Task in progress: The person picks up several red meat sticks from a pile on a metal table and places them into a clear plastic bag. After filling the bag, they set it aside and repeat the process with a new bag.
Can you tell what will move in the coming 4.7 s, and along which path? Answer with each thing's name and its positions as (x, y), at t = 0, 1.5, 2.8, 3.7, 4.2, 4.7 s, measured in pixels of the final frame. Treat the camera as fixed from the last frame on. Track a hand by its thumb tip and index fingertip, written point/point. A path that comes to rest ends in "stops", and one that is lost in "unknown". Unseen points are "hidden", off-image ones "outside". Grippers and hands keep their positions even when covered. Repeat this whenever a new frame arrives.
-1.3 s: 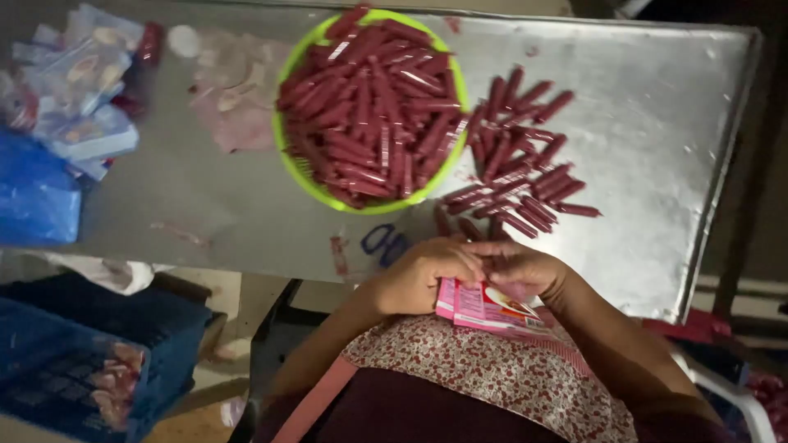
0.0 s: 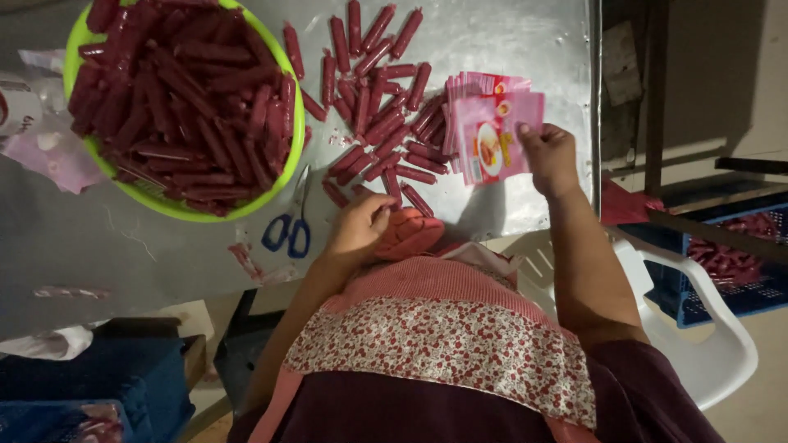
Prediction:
clear and pink plastic bag: (502, 135) (491, 154) (455, 125) (474, 86) (449, 67) (502, 168)
pink printed bag: hidden (457, 32) (457, 32) (457, 32) (454, 12) (495, 107)
blue-handled scissors: (293, 219) (293, 219) (293, 219) (326, 214) (361, 216) (462, 136)
left hand: (389, 212)/(395, 201) (393, 196)/(401, 183) (362, 186)/(365, 177) (335, 231)/(327, 221) (374, 219)/(365, 211) (468, 146)/(460, 125)
right hand: (515, 125)/(516, 140) (526, 155)/(520, 142) (482, 112)/(482, 107) (492, 49)/(514, 24) (476, 36)/(485, 39) (520, 145)/(525, 140)

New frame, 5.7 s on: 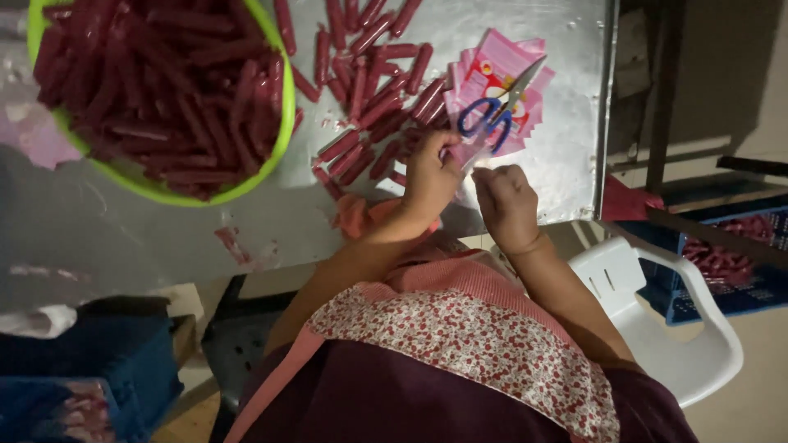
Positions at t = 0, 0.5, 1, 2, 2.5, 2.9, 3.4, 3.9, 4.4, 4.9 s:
clear and pink plastic bag: (468, 162) (474, 167) (465, 180) (455, 201) (426, 219) (395, 244) (400, 245) (417, 175) (401, 150) (393, 156)
handful of red meat sticks: (345, 158) (354, 155) (348, 143) (345, 172) (378, 210) (377, 197) (372, 196) (367, 206) (381, 200) (387, 195)
left hand: (458, 155)/(461, 142) (373, 174)/(357, 134) (355, 161)/(346, 137) (364, 196)/(346, 164) (382, 256)/(383, 202) (392, 231)/(375, 196) (392, 219)/(373, 190) (377, 241)/(376, 184) (388, 224)/(396, 186) (391, 208)/(391, 196)
right hand: (476, 176)/(480, 165) (503, 156)/(502, 149) (492, 163)/(489, 158) (475, 182)/(474, 179) (435, 199)/(419, 156) (386, 219)/(389, 214) (399, 240)/(398, 220) (429, 160)/(429, 150) (420, 149)/(417, 139) (409, 155)/(408, 155)

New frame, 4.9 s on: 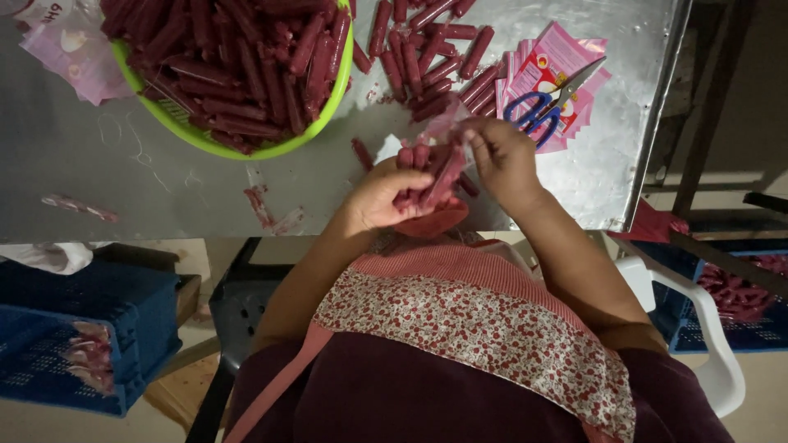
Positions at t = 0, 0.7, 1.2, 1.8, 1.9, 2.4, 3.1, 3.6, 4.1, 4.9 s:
clear and pink plastic bag: (446, 130) (458, 131) (455, 123) (470, 125) (472, 121) (456, 124) (456, 124) (434, 134) (444, 136) (444, 132)
handful of red meat sticks: (431, 170) (443, 148) (442, 145) (454, 124) (456, 129) (434, 114) (405, 106) (392, 127) (396, 129) (386, 135)
left hand: (439, 181)/(439, 169) (444, 167)/(438, 133) (446, 165)/(448, 157) (461, 135)/(450, 133) (467, 143)/(454, 140) (454, 125)/(454, 97) (435, 113)/(426, 83) (400, 128)/(399, 89) (399, 139)/(337, 62) (348, 125)/(334, 79)
right hand: (462, 132)/(461, 132) (476, 124)/(469, 126) (463, 130)/(465, 125) (483, 111)/(476, 112) (489, 107)/(481, 109) (467, 115)/(461, 117) (520, 94)/(514, 77) (455, 147)/(453, 148) (455, 137)/(452, 140) (500, 125)/(436, 121)

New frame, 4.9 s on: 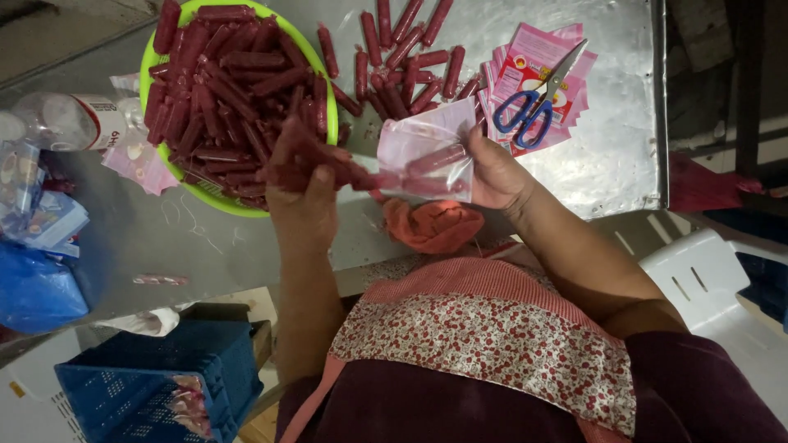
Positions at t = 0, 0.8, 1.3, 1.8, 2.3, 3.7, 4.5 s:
clear and pink plastic bag: (426, 154) (414, 171) (413, 171) (415, 172) (421, 172) (423, 168) (413, 175)
handful of red meat sticks: (363, 172) (387, 173) (393, 180) (399, 184) (399, 183) (405, 176) (397, 183)
left hand: (326, 172)/(309, 137) (328, 143)/(322, 142) (372, 185)/(360, 171) (369, 190)/(355, 170) (383, 190)/(372, 164) (409, 172)/(389, 170) (384, 186)/(371, 175)
right hand: (474, 136)/(418, 145) (455, 137)/(402, 149) (450, 136)/(400, 150) (455, 141)/(409, 151) (457, 139)/(406, 152) (446, 145)/(414, 142) (442, 138)/(400, 155)

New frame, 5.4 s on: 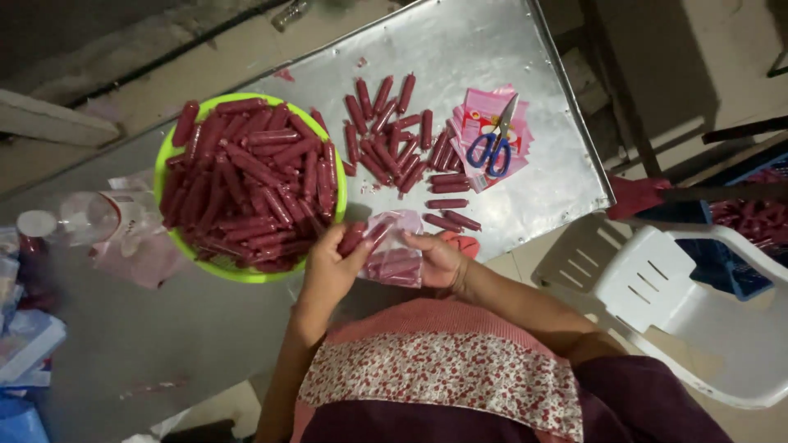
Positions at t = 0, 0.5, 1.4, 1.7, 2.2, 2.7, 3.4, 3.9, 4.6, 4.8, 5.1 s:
clear and pink plastic bag: (394, 249) (361, 268) (329, 274) (331, 272) (369, 255) (382, 273) (417, 247) (449, 243) (464, 242) (461, 236) (456, 239)
handful of red meat sticks: (382, 250) (350, 269) (315, 280) (320, 272) (355, 268) (383, 276) (414, 252) (447, 248) (459, 249) stops
left hand: (372, 248)/(363, 238) (339, 279)/(332, 254) (323, 286)/(316, 263) (321, 276)/(309, 245) (318, 280)/(314, 258) (368, 263)/(350, 246) (407, 281)/(385, 257) (424, 270)/(421, 273) (440, 263)/(434, 242) (436, 256)/(431, 232) (418, 248)/(415, 231)
right hand: (399, 233)/(381, 242) (376, 249)/(353, 254) (300, 261)/(312, 271) (346, 240)/(330, 250) (395, 222)/(367, 242) (408, 235)/(363, 254) (411, 280)/(402, 241) (453, 269)/(433, 233) (464, 278)/(442, 228) (459, 262)/(440, 221) (459, 262)/(439, 224)

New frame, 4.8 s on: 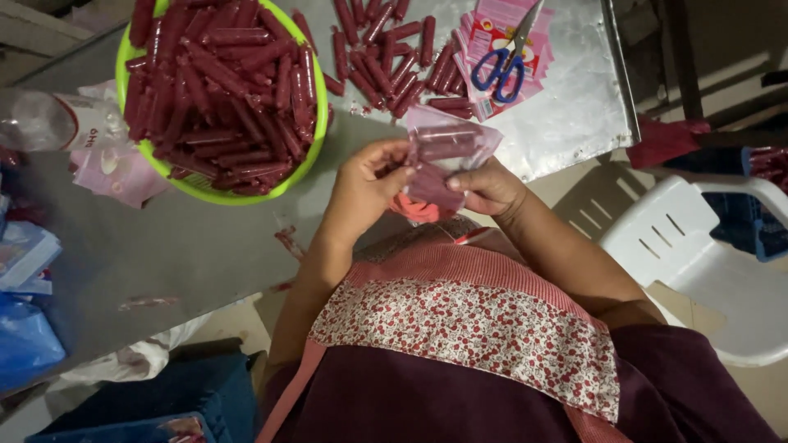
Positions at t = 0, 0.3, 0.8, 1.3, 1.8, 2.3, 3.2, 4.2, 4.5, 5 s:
clear and pink plastic bag: (446, 155) (440, 158) (441, 157) (452, 145) (442, 152) (427, 157) (424, 182) (424, 144) (425, 158) (417, 168)
handful of red meat sticks: (440, 165) (439, 165) (437, 166) (450, 154) (440, 160) (427, 163) (418, 187) (422, 152) (426, 164) (422, 174)
left hand: (413, 175)/(410, 147) (396, 166)/(394, 147) (419, 193)/(410, 168) (413, 173)/(409, 168) (440, 130)/(421, 114) (432, 130)/(417, 134) (424, 143)/(423, 143) (418, 163)/(395, 131) (416, 161)/(406, 161) (398, 168)/(396, 160)
right hand: (442, 186)/(426, 139) (442, 184)/(424, 142) (442, 203)/(428, 158) (460, 153)/(440, 129) (491, 122)/(423, 129) (469, 122)/(419, 121) (437, 170)/(422, 159) (438, 131)/(431, 138) (439, 127)/(438, 148) (441, 132)/(438, 145)

